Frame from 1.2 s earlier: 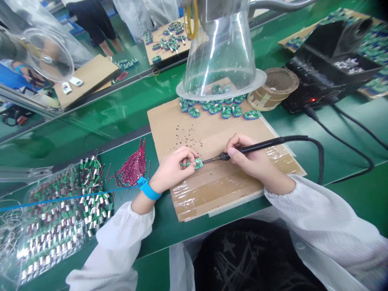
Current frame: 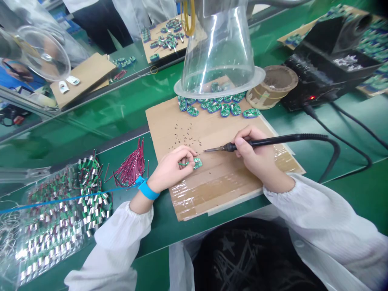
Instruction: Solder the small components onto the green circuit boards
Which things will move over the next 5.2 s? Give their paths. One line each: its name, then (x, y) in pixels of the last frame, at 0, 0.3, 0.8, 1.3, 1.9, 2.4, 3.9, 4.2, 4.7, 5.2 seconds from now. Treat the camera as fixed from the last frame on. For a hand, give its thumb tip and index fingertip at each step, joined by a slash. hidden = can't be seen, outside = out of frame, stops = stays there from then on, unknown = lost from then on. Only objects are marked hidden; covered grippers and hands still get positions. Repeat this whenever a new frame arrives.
black soldering iron: (244, 145) (244, 145) (244, 145) (243, 144) (243, 145) (254, 143) (241, 153) (242, 155) (246, 151) (250, 147)
right hand: (235, 138)/(237, 145) (234, 138)/(237, 145) (234, 138)/(236, 145) (233, 138)/(235, 145) (233, 138)/(235, 145) (249, 132)/(246, 140) (230, 154)/(231, 153) (229, 158)/(232, 155) (235, 150)/(236, 152) (238, 143)/(238, 148)

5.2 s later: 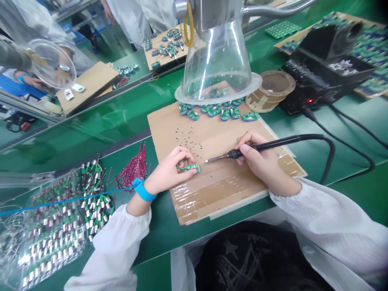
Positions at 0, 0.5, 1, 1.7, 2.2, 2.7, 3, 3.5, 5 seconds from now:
black soldering iron: (250, 150) (250, 143) (251, 140) (215, 158) (205, 161) (220, 156) (221, 158) (220, 162) (235, 151)
small green circuit board: (194, 168) (96, 120) hidden hidden hidden hidden hidden hidden hidden
short red wire: hidden hidden hidden hidden (129, 156) (190, 165) hidden hidden hidden
left hand: (196, 172)/(195, 165) (115, 137)/(104, 125) (185, 115)/(187, 103) (140, 153)/(138, 153) (128, 155)/(128, 160) (187, 169)/(187, 173) (195, 171)/(197, 175) (202, 169)/(201, 171) (190, 167)/(190, 171)
right hand: (238, 146)/(239, 150) (241, 139)/(239, 138) (241, 136)/(233, 134) (210, 166)/(200, 158) (200, 165)/(191, 161) (208, 162)/(203, 155) (209, 164)/(206, 161) (206, 164)/(205, 167) (223, 151)/(223, 137)

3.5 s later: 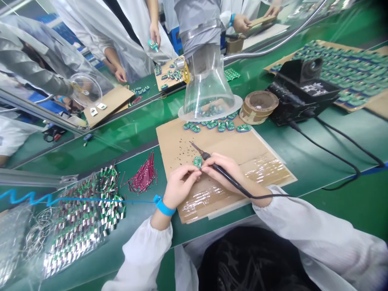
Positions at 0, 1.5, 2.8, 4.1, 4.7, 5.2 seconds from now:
black soldering iron: (215, 167) (227, 158) (229, 162) (206, 165) (207, 162) (212, 162)
small green circuit board: (198, 162) (195, 167) (195, 166) (197, 170) (193, 171) (193, 171)
left hand: (200, 173)/(200, 175) (191, 172)/(191, 175) (190, 173)/(190, 177) (171, 167)/(171, 165) (116, 186)/(114, 188) (64, 187)/(66, 185)
right hand: (203, 168)/(203, 171) (218, 157)/(217, 146) (218, 164)/(218, 164) (204, 168)/(192, 163) (202, 170)/(196, 161) (203, 165)/(199, 157)

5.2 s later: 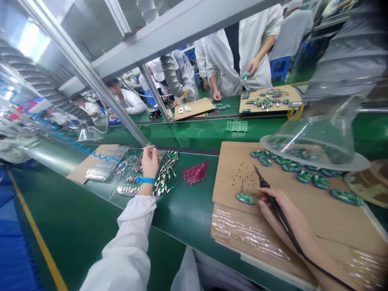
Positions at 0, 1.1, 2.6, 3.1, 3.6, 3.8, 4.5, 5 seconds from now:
black soldering iron: (273, 204) (282, 205) (276, 207) (276, 207) (276, 206) (276, 207) (274, 211) (318, 212)
small green circuit board: (246, 198) (246, 198) (252, 200) (253, 202) (253, 199) (253, 199) (251, 198) (247, 198)
small green and silver connector component: (152, 150) (164, 148) hidden hidden hidden hidden hidden (236, 192)
left hand: (155, 148)/(155, 148) (169, 149)/(170, 151) (255, 200)/(252, 203) (255, 201)/(252, 205) (255, 198)/(251, 202) (254, 197)/(251, 201) (250, 203)/(250, 203) (245, 194)/(245, 197)
right hand: (260, 200)/(258, 189) (270, 199)/(265, 193) (260, 203)/(260, 205) (259, 203)/(259, 206) (261, 201)/(260, 206) (261, 201)/(258, 204) (264, 206)/(260, 206) (302, 204)/(303, 203)

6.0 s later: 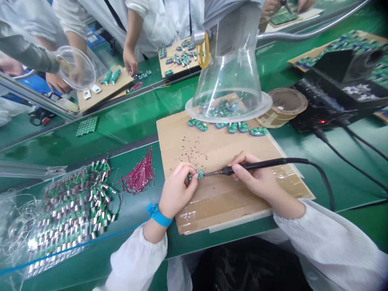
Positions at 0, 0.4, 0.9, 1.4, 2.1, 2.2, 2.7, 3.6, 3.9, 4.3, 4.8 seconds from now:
right hand: (233, 166)/(233, 169) (233, 166)/(233, 169) (233, 165)/(234, 168) (232, 166)/(232, 169) (231, 165)/(231, 168) (230, 165)/(231, 168) (231, 166)/(232, 168) (242, 161)/(240, 165) (236, 164)/(236, 169) stops

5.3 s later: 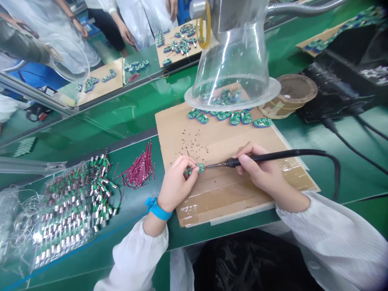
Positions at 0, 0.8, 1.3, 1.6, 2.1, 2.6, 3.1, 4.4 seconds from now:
black soldering iron: (249, 159) (246, 160) (248, 159) (250, 158) (249, 159) (246, 160) (246, 160) (277, 150)
right hand: (238, 158)/(238, 161) (235, 158)/(236, 163) (238, 156)/(239, 161) (240, 153)/(240, 160) (237, 155)/(239, 161) (235, 158)/(236, 162) (234, 158)/(235, 162) (268, 142)/(264, 149)

